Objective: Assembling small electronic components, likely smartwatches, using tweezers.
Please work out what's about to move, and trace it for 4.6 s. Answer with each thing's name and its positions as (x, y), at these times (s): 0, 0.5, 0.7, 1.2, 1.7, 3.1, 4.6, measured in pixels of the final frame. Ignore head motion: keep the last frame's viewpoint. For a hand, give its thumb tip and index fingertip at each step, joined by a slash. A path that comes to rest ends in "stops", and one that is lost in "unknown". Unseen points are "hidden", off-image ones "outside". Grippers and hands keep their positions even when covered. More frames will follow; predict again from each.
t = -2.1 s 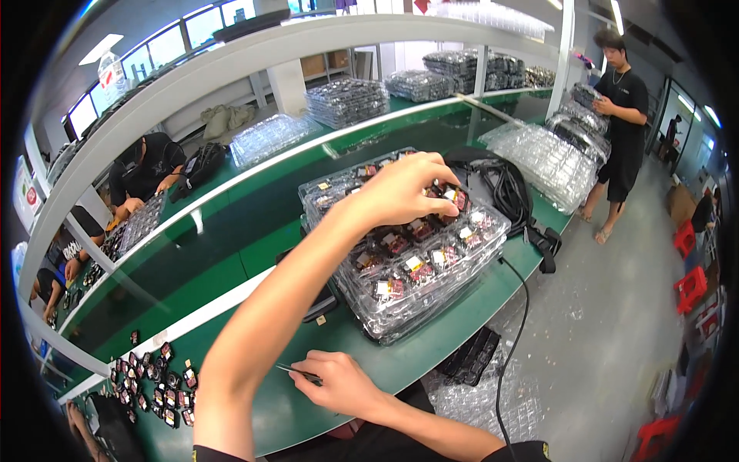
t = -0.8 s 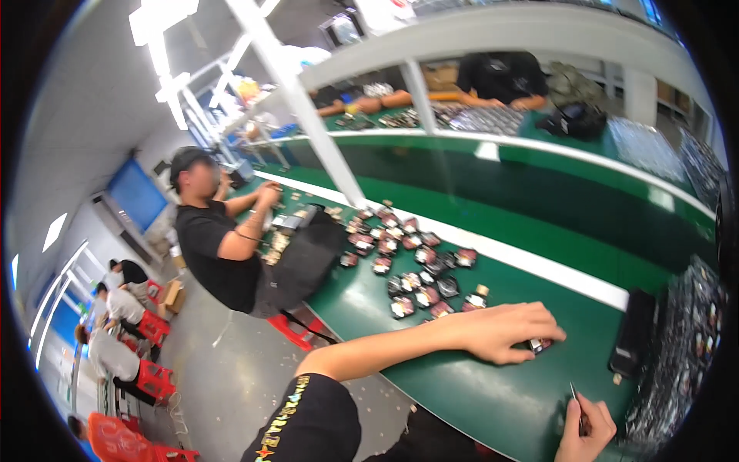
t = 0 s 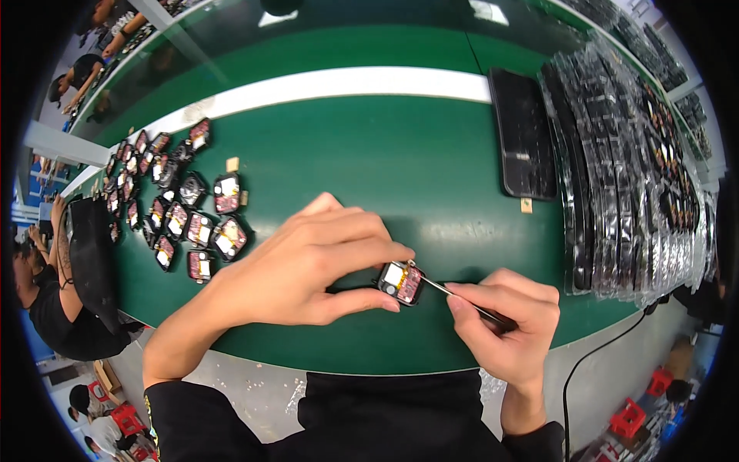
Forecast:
metal tweezers: (464, 300) (442, 290) (439, 290) (440, 285) (431, 288) (446, 300) (447, 305)
open smartwatch case with red circuit board: (401, 282) (397, 285) (395, 285) (396, 280) (388, 284) (387, 287) (388, 295)
left hand: (382, 309)/(405, 254) (376, 318)/(398, 257) (375, 320)/(395, 258) (380, 317)/(394, 253) (370, 321)/(387, 255) (370, 328)/(387, 261) (375, 334)/(387, 271)
right hand: (456, 296)/(454, 280) (444, 295)/(443, 278) (443, 295)/(443, 278) (446, 294)/(449, 277) (441, 296)/(442, 281) (442, 294)/(435, 284) (443, 299)/(434, 288)

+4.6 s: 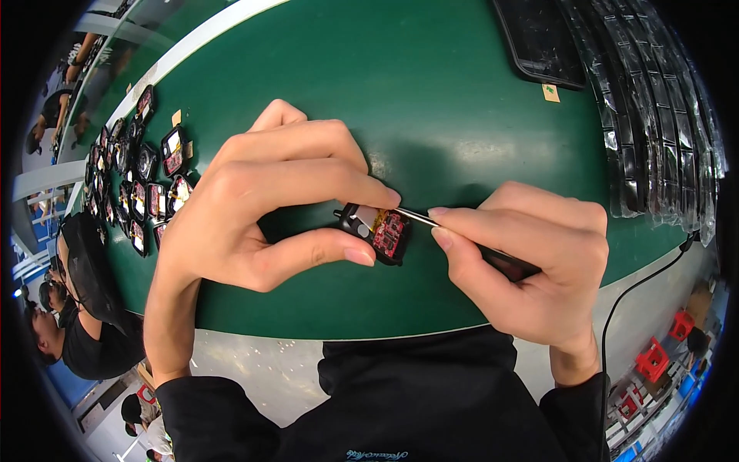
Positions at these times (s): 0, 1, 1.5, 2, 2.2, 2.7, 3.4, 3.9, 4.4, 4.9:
metal tweezers: (462, 237) (488, 199) (487, 179) (514, 187) (484, 199) (493, 201) (497, 196) (495, 198) (495, 198) (465, 225)
open smartwatch case with red circuit board: (376, 231) (346, 171) hidden hidden hidden hidden hidden hidden hidden hidden
open smartwatch case with red circuit board: hidden hidden hidden hidden hidden hidden (148, 109) (142, 87) (373, 192) (378, 218)
left hand: (364, 289)/(372, 199) (334, 208)/(336, 118) unknown
right hand: (456, 229)/(440, 214) (473, 197)/(478, 165) (473, 179)/(473, 150) (496, 180)/(496, 158) (475, 190)/(474, 169) (476, 193)/(477, 172) (481, 190)/(486, 172) (483, 191)/(485, 170) (479, 190)/(484, 164) (458, 223)/(446, 202)

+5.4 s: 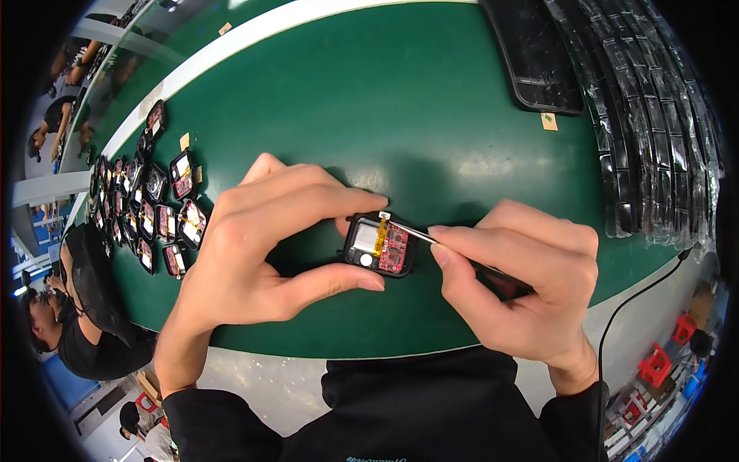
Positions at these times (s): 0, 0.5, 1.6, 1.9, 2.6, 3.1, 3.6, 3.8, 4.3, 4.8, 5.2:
metal tweezers: (445, 246) (432, 243) (445, 264) (429, 255) (471, 227) (467, 226) (472, 243) (476, 248) (500, 227) (500, 236) (489, 245)
open smartwatch case with red circuit board: (380, 244) (379, 246) (372, 266) (362, 257) (426, 81) hidden hidden hidden hidden hidden hidden
open smartwatch case with red circuit board: (182, 174) (182, 174) (182, 174) (182, 174) (182, 174) (182, 174) (182, 174) (203, 161) (415, 204) (426, 236) (416, 239)
open smartwatch case with red circuit board: (193, 223) (193, 223) (193, 223) (193, 223) (193, 223) (193, 223) (193, 223) (193, 223) (230, 188) (239, 183) (239, 183)
left hand: (368, 298)/(366, 204) (370, 300)/(368, 210) (362, 311)/(367, 234) (352, 296)/(361, 227) (414, 139)/(423, 46) unknown
right hand: (451, 248)/(438, 230) (445, 246)/(433, 228) (446, 261)/(433, 246) (441, 260)/(433, 248) (459, 226)/(458, 202) (453, 225)/(450, 200) (454, 239)/(457, 217) (456, 240)/(459, 218) (487, 221)/(495, 193) (497, 237)/(494, 220) (482, 244)/(472, 227)

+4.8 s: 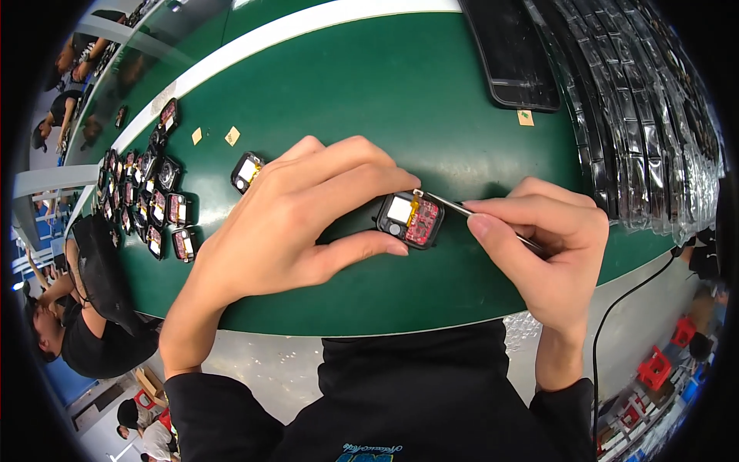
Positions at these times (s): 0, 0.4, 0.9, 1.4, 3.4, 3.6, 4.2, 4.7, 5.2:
metal tweezers: (479, 221) (469, 229) (454, 224) (465, 236) (465, 248) (464, 248) (453, 244) (486, 238) (505, 223)
open smartwatch case with red circuit board: (410, 218) (401, 220) (403, 219) (396, 226) (395, 238) (394, 241) (394, 241) (388, 235) (495, 50)
left hand: (387, 252)/(402, 183) (381, 265)/(398, 185) (386, 264)/(399, 186) (370, 273)/(388, 195) (381, 295)/(390, 209) (381, 294)/(390, 213) (379, 294)/(387, 214) (367, 272)/(385, 207) (452, 103)/(465, 25)
right hand: (477, 222)/(473, 205) (464, 229)/(453, 211) (461, 230)/(462, 211) (461, 232)/(456, 216) (462, 242)/(451, 228) (461, 243)/(449, 227) (458, 245)/(446, 230) (472, 234)/(468, 218) (485, 215)/(490, 193)

